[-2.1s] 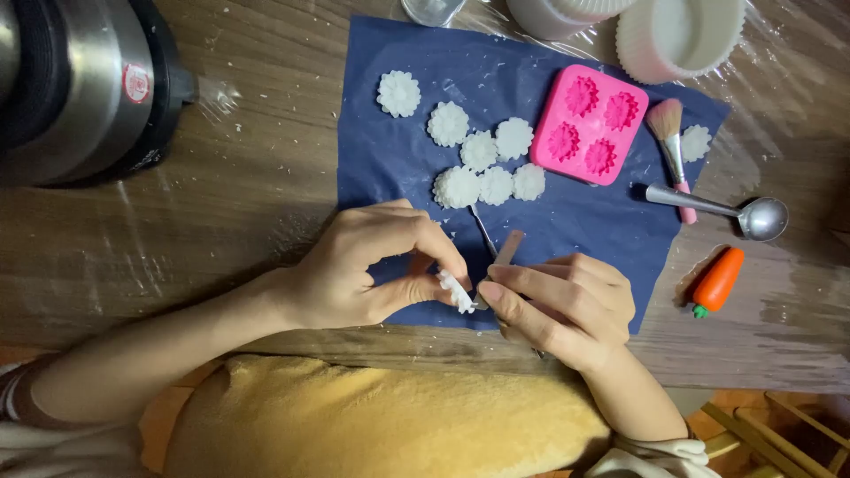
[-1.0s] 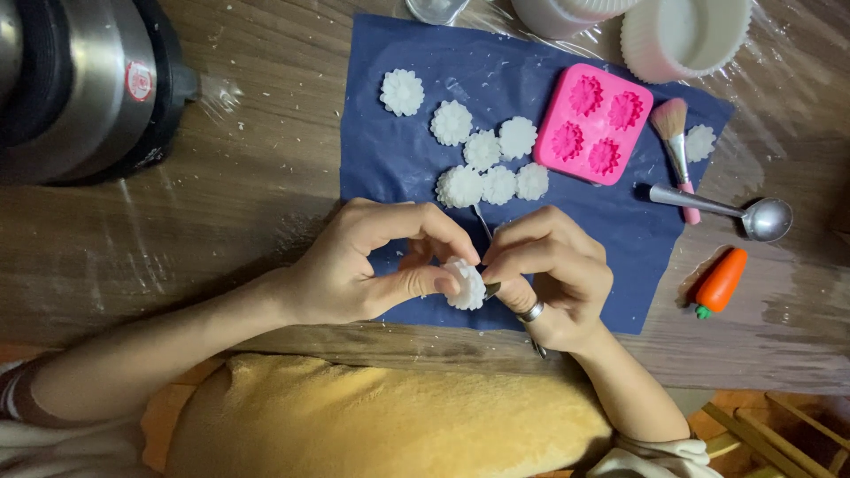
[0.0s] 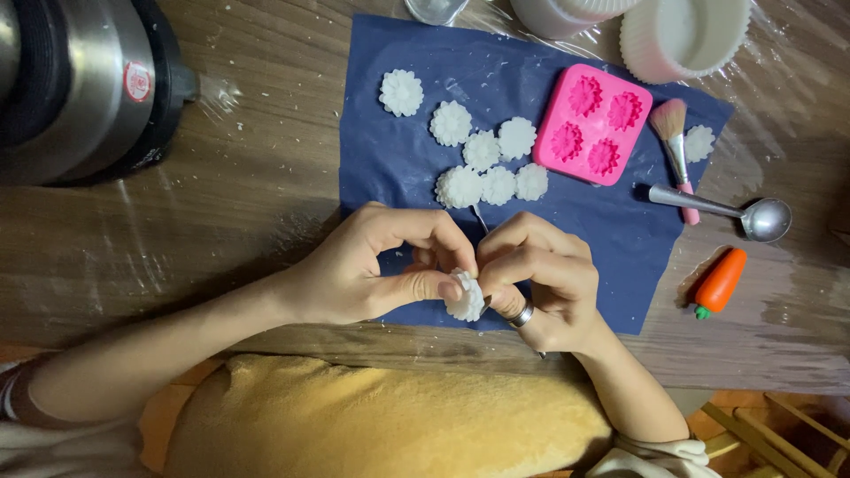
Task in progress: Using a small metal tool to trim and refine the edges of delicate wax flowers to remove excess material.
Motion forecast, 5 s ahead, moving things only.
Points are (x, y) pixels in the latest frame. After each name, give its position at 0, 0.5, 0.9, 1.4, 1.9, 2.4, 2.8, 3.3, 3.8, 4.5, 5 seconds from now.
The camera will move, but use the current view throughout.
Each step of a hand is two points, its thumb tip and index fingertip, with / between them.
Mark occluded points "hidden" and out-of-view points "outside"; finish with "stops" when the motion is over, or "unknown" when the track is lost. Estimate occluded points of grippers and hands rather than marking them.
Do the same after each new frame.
white wax flower: (466, 296) (466, 291) (465, 290) (466, 289) (464, 283) (461, 277) (462, 279) (464, 290) (459, 295) (452, 293) (451, 275)
small flat metal blade: (487, 299) (487, 295) (494, 288) (490, 290) (486, 286) (489, 284) (505, 277) (489, 289) (484, 297) (488, 272) (489, 269)
left hand: (468, 292)/(468, 281) (467, 285)/(464, 276) (467, 285)/(463, 274) (466, 282)/(463, 275) (465, 276)/(460, 269) (465, 272)/(457, 264) (465, 272)/(457, 264) (468, 282)/(464, 277) (464, 281)/(466, 280) (462, 278)/(465, 278) (463, 261)/(462, 261)
right hand: (489, 292)/(479, 293) (489, 290)/(480, 287) (502, 282)/(493, 275) (497, 280)/(487, 275) (487, 282)/(478, 280) (494, 292)/(488, 282) (517, 268)/(507, 268) (500, 282)/(488, 276) (492, 288)/(480, 283) (508, 274)/(476, 286) (514, 273)/(479, 269)

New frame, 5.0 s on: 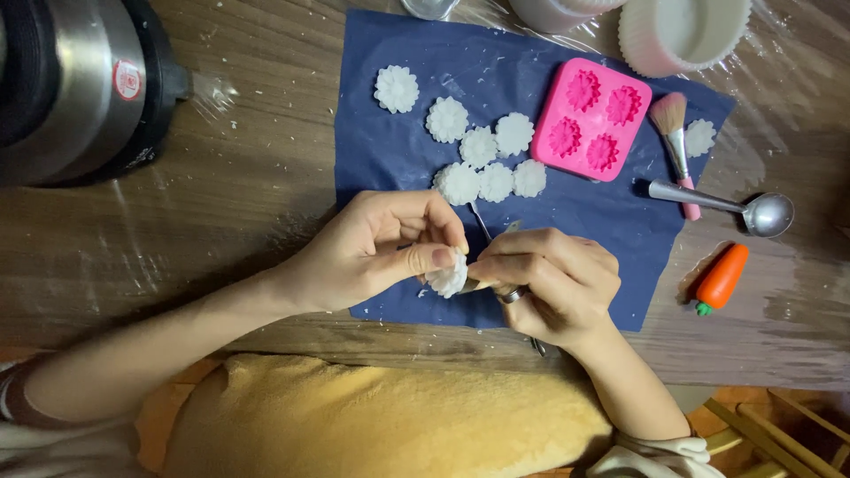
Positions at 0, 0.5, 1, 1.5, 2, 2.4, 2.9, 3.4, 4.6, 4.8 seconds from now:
white wax flower: (448, 274) (448, 270) (447, 266) (446, 265) (444, 264) (446, 261) (451, 254) (456, 272) (458, 291) (459, 293)
small flat metal blade: (486, 267) (483, 270) (475, 275) (471, 276) (468, 276) (469, 276) (506, 244) (513, 253) (497, 254) (487, 260)
left hand: (459, 259)/(458, 260) (455, 254)/(456, 256) (456, 248)/(453, 253) (454, 248)/(452, 253) (454, 247)/(454, 251) (453, 245)/(455, 242) (454, 257)/(457, 253) (465, 274)/(463, 266) (459, 289)/(470, 278) (456, 284)/(472, 281)
right hand: (511, 271)/(477, 267) (516, 257)/(476, 264) (513, 257)/(473, 262) (514, 260)/(473, 263) (481, 260)/(461, 268) (468, 277)/(469, 272) (509, 263)/(496, 250) (508, 274)/(504, 269) (501, 281)/(492, 278) (490, 289)/(490, 274)

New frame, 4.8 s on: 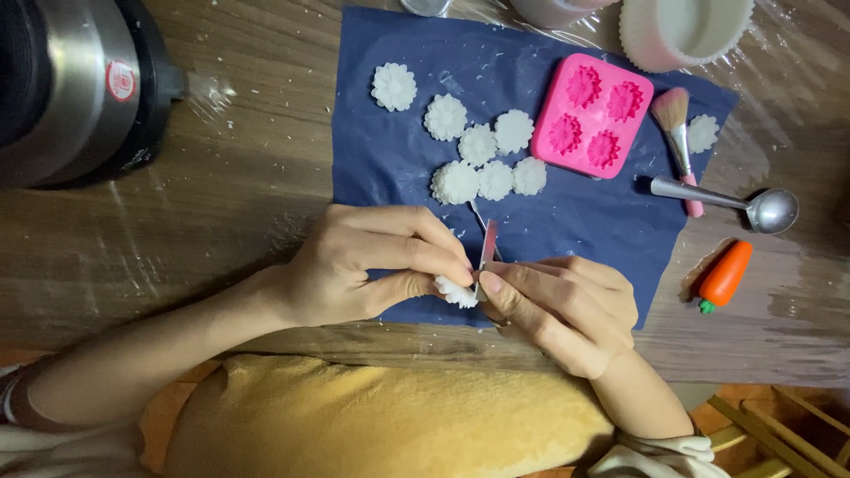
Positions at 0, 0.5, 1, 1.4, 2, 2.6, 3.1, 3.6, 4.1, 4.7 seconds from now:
small flat metal blade: (486, 259) (504, 260) (499, 266) (499, 265) (499, 265) (492, 260) (504, 259) (494, 264) (496, 264) (499, 270)
left hand: (454, 283)/(470, 280) (458, 285)/(464, 273) (459, 287)/(462, 276) (459, 290)/(462, 277) (459, 293)/(462, 280) (456, 285)/(469, 283) (462, 298)/(467, 290) (462, 295)/(465, 291) (460, 299)/(465, 295) (459, 305)/(464, 297)
right hand: (489, 288)/(489, 272) (503, 283)/(490, 270) (494, 282)/(484, 272) (494, 283)/(487, 274) (493, 292)/(488, 279) (492, 293)/(482, 284) (501, 283)/(489, 285) (495, 296)/(483, 289) (495, 291)/(481, 288) (507, 303)/(486, 290)

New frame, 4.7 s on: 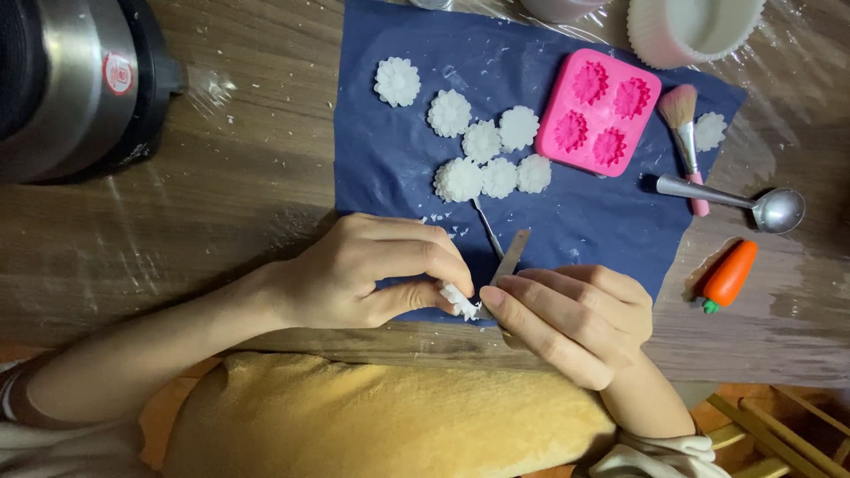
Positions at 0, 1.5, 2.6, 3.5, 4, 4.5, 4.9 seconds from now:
left hand: (464, 304)/(469, 296) (461, 299)/(465, 291) (467, 305)/(470, 289) (455, 293)/(464, 275) (455, 295)/(464, 283) (456, 296)/(465, 292) (460, 304)/(468, 297)

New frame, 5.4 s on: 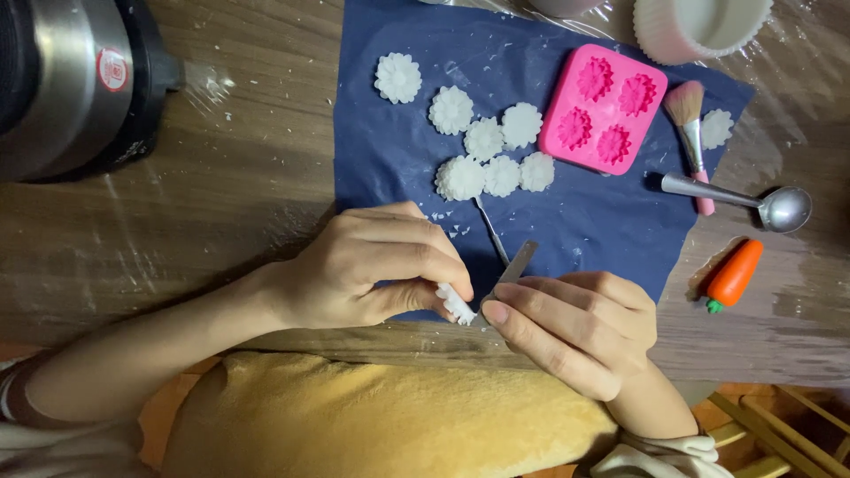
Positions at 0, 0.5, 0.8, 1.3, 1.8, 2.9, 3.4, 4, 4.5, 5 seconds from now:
small flat metal blade: (506, 278) (504, 278) (500, 278) (492, 269) (495, 290) (481, 297) (480, 302) (479, 306) (479, 297) (478, 296)
left hand: (460, 309)/(466, 298) (460, 305)/(467, 299) (458, 311)/(465, 303) (459, 322)/(464, 311) (464, 305)/(460, 301) (466, 307)/(453, 309) (464, 304)/(454, 315) (465, 309)/(452, 320) (465, 295)/(459, 304) (464, 294)/(459, 298)
right hand: (517, 312)/(495, 301) (516, 307)/(494, 298) (510, 310)/(487, 300) (494, 307)/(486, 297) (505, 277)/(493, 275) (491, 280)/(479, 282) (490, 280)/(478, 289) (497, 277)/(476, 293) (502, 272)/(477, 284) (500, 272)/(476, 285)

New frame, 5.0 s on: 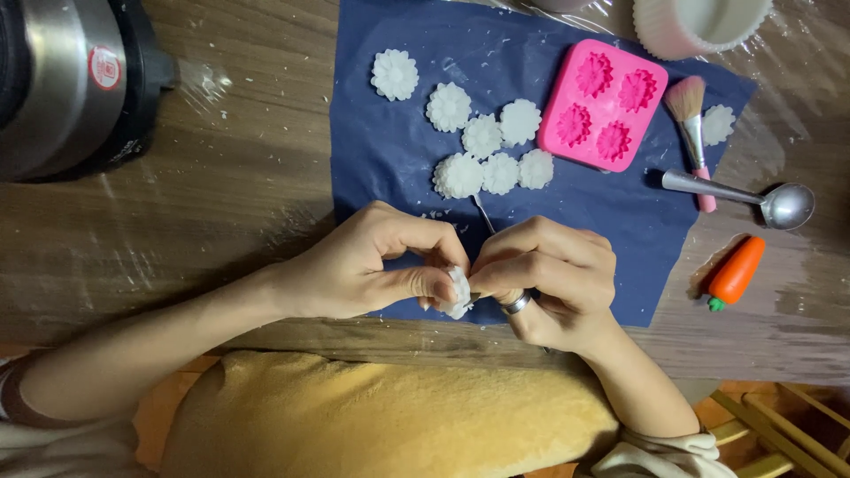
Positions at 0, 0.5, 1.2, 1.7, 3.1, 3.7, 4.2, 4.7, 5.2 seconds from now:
white wax flower: (457, 292) (453, 265) (457, 287) (458, 290) (455, 277) (452, 266) (453, 277) (455, 284) (454, 285)
small flat metal blade: (475, 295) (478, 293) (482, 290) (481, 289) (478, 284) (504, 260) stops
left hand: (462, 293)/(457, 297) (460, 278)/(460, 268) (462, 292)/(457, 301) (459, 294)/(449, 305) (457, 283)/(458, 286) (452, 265)/(460, 257) (453, 277)/(463, 264) (452, 283)/(463, 269) (451, 287)/(464, 273)
right hand: (498, 270)/(474, 284) (490, 294)/(489, 281) (492, 277)/(481, 273) (491, 278)/(480, 273) (497, 272)/(473, 275) (497, 285)/(508, 272) (493, 284)/(500, 272) (500, 295)/(501, 281) (498, 299)/(499, 283)

